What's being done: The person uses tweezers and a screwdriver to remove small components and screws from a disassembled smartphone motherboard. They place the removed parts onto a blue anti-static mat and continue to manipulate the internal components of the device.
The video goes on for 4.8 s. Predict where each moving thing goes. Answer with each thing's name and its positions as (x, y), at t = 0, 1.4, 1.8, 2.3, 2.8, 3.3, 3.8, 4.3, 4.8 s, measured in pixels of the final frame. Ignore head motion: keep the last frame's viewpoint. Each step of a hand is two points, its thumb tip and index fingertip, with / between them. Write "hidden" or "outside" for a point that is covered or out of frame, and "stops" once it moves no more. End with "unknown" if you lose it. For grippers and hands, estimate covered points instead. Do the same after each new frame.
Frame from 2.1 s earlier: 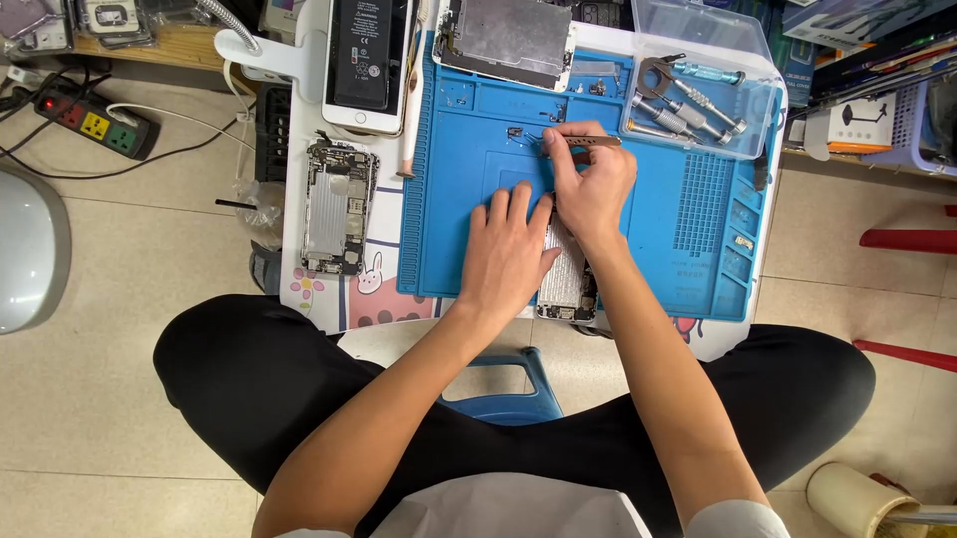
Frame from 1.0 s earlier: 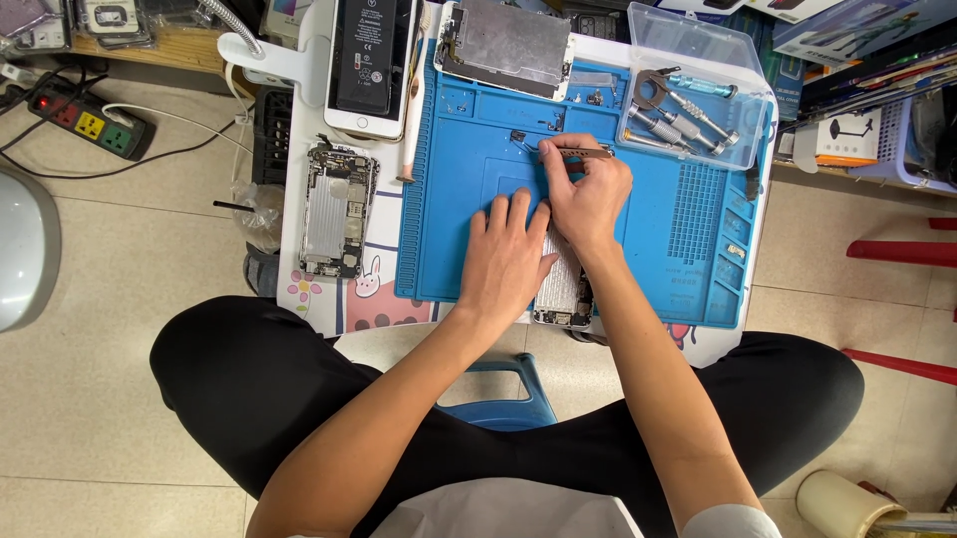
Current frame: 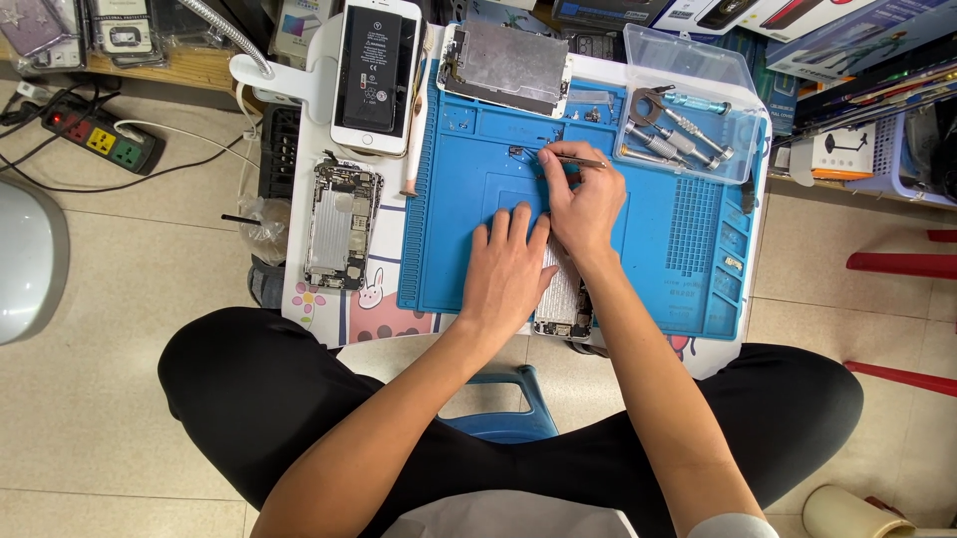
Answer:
curved metal tweezers: (570, 160) (561, 148) (562, 149) (583, 147) (573, 146) (575, 147) (574, 149) (572, 149) (610, 148)
right hand: (545, 148)/(546, 149) (539, 144)/(534, 149) (539, 147)/(533, 151) (559, 142)/(554, 149) (549, 140)/(545, 148) (549, 141)/(546, 148) (549, 145)/(547, 153) (547, 147)/(543, 154) (577, 139)/(574, 143)

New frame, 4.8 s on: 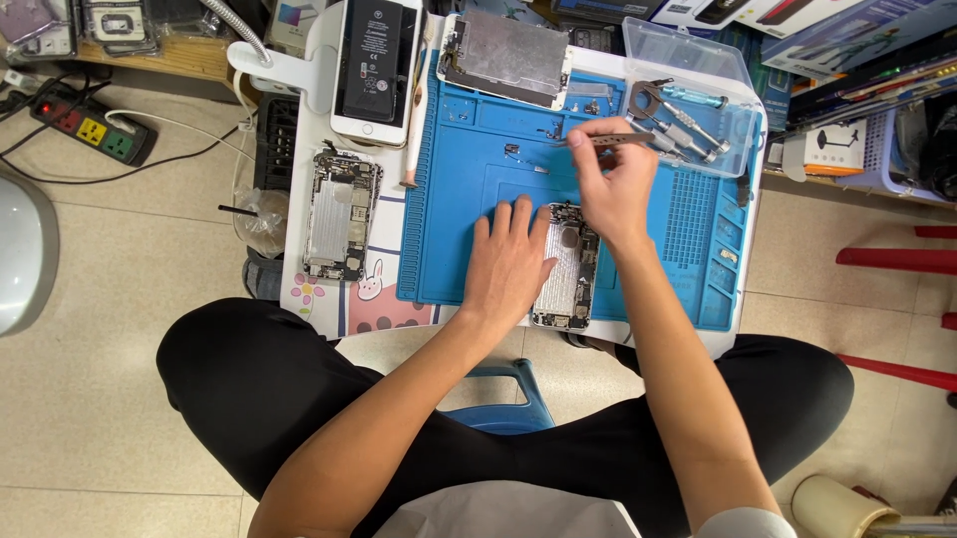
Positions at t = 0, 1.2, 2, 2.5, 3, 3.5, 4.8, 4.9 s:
curved metal tweezers: (610, 139) (660, 283) (660, 283) hidden hidden hidden (661, 255) (663, 257)
left hand: (552, 262)/(544, 212) (555, 252)/(557, 218) (562, 225)/(559, 223) (556, 226)/(552, 217) (555, 226)/(560, 215) (553, 225)/(560, 217) (579, 259)/(577, 227) (579, 258)/(578, 227)
right hand: (577, 130)/(575, 134) (613, 203)/(608, 198) (578, 208)/(575, 205) (586, 213)/(579, 206) (574, 224)/(582, 218) (573, 229)/(582, 222) (664, 234)/(674, 238) (664, 233)/(668, 243)

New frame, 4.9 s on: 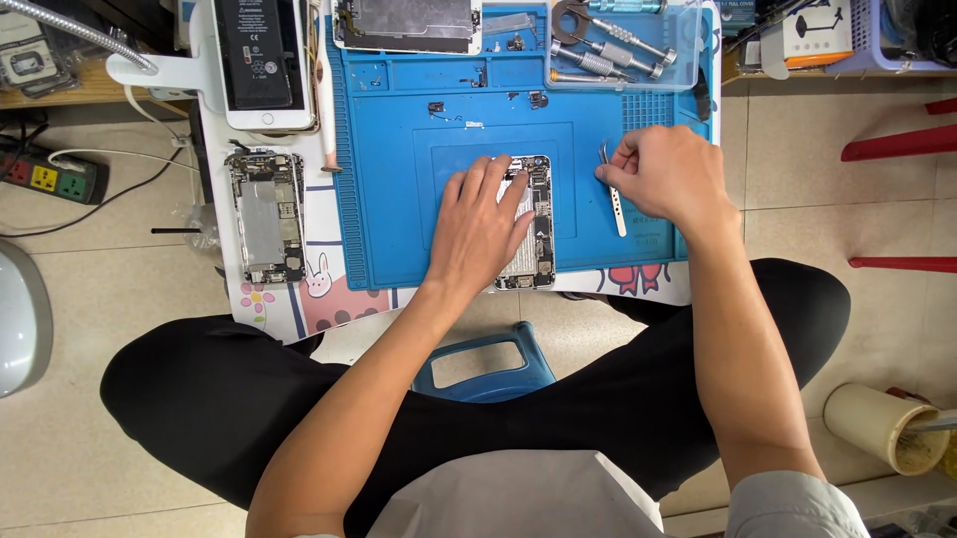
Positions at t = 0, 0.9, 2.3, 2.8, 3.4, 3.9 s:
curved metal tweezers: (615, 194) (617, 174) stops
silver precision screwdriver: (616, 54) (616, 54) (646, 128) (600, 150) (584, 143) (576, 148)
left hand: (531, 213)/(522, 180) (543, 214)/(524, 165) (564, 239)/(545, 169) stops
right hand: (616, 168)/(623, 177) (622, 121)/(627, 126) (618, 136)/(620, 129) (581, 155)/(584, 154) (559, 155)/(564, 148) (551, 156)/(551, 134)

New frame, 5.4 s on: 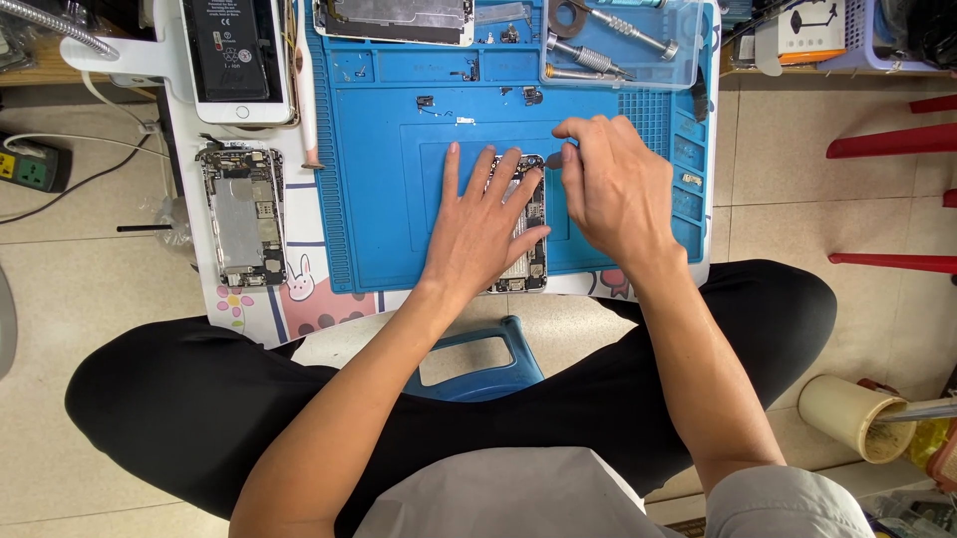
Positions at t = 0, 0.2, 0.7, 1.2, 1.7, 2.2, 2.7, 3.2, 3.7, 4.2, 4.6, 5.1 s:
curved metal tweezers: (616, 180) (616, 180) (616, 180) (616, 180) (616, 180) (616, 180) (616, 180) (616, 180) (616, 180) (611, 157) (610, 144) (614, 156)
silver precision screwdriver: (561, 158) (559, 160) (561, 157) (564, 156) (571, 150) (595, 147) (646, 72) (635, 43) (618, 50) stops
left hand: (554, 230)/(537, 176) (549, 227)/(537, 176) (547, 226)/(538, 176) (548, 226)/(538, 176) (547, 225)/(537, 177) (540, 205)/(526, 172) (533, 205)/(523, 169) (535, 211)/(522, 171) (548, 240)/(539, 202) stops
right hand: (567, 143)/(558, 134) (564, 148)/(558, 135) (571, 149)/(561, 132) (556, 151)/(560, 128) (556, 155)/(564, 127) (571, 152)/(591, 122) (631, 68)/(657, 66) (616, 45)/(624, 27) (614, 131)/(626, 131) (600, 163)/(609, 152) (583, 187)/(603, 114) (593, 157)/(587, 162)

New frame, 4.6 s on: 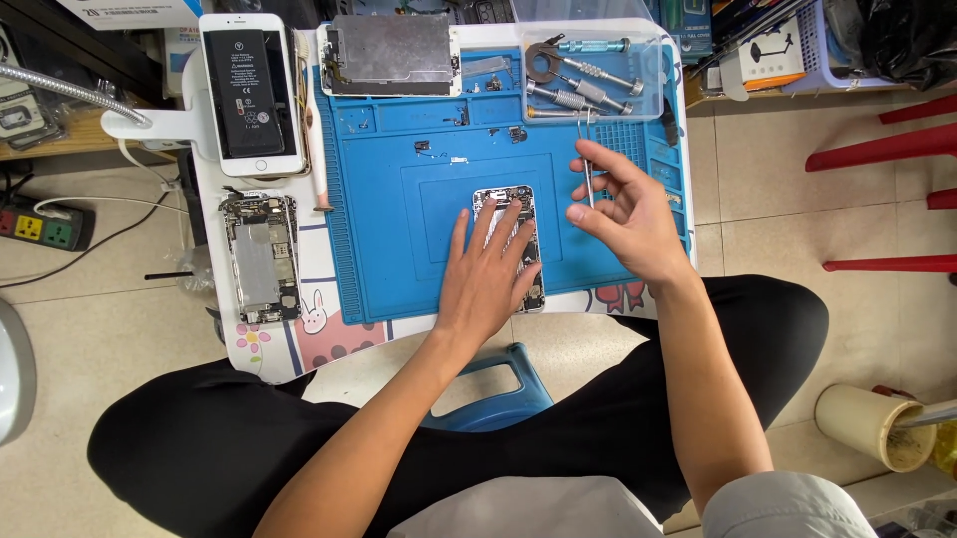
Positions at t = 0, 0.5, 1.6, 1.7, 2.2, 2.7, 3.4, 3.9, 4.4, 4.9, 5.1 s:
curved metal tweezers: (588, 172) (594, 182) (579, 185) (577, 187) (562, 186) (554, 187) (560, 183) (575, 176) (574, 193) (564, 201) (561, 201)
right hand: (568, 211)/(581, 147) (576, 184)/(571, 190) (543, 182)/(556, 188) (541, 180)/(557, 189) (529, 178)/(545, 193) (523, 178)/(544, 192) (526, 169)/(544, 191) (536, 162)/(547, 176) (544, 194)/(544, 190) (534, 194)/(535, 196) (533, 194)/(533, 196)

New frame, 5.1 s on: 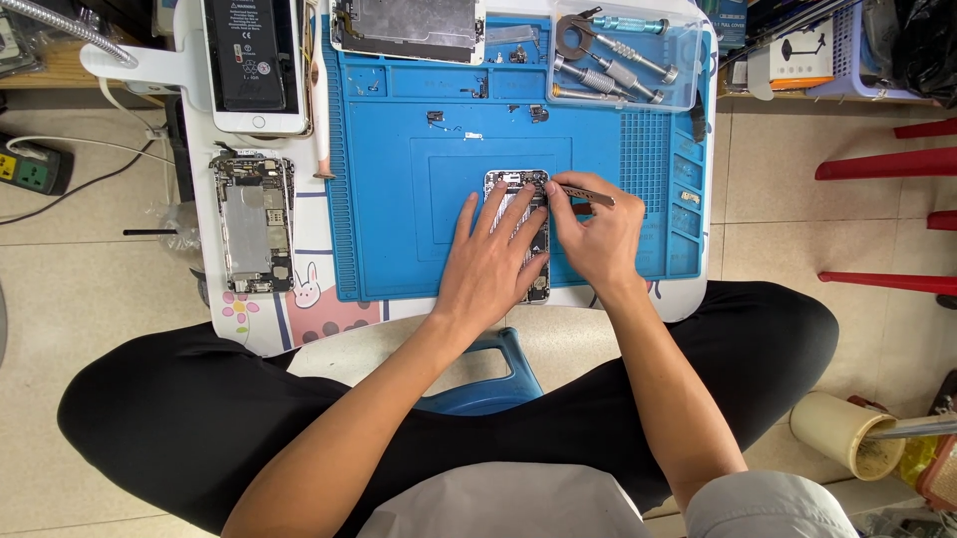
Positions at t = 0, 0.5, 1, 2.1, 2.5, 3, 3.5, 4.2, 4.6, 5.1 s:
curved metal tweezers: (580, 193) (578, 191) (577, 193) (576, 193) (577, 192) (590, 188) (620, 163) (606, 183) (586, 190) (584, 189)
right hand: (552, 182)/(551, 184) (550, 183)/(550, 183) (550, 182)/(548, 182) (549, 183)/(548, 183) (550, 182)/(548, 184) (559, 176)/(557, 178) (593, 153)/(589, 152) (569, 177)/(568, 179) (559, 186)/(557, 183) (559, 186)/(556, 183)

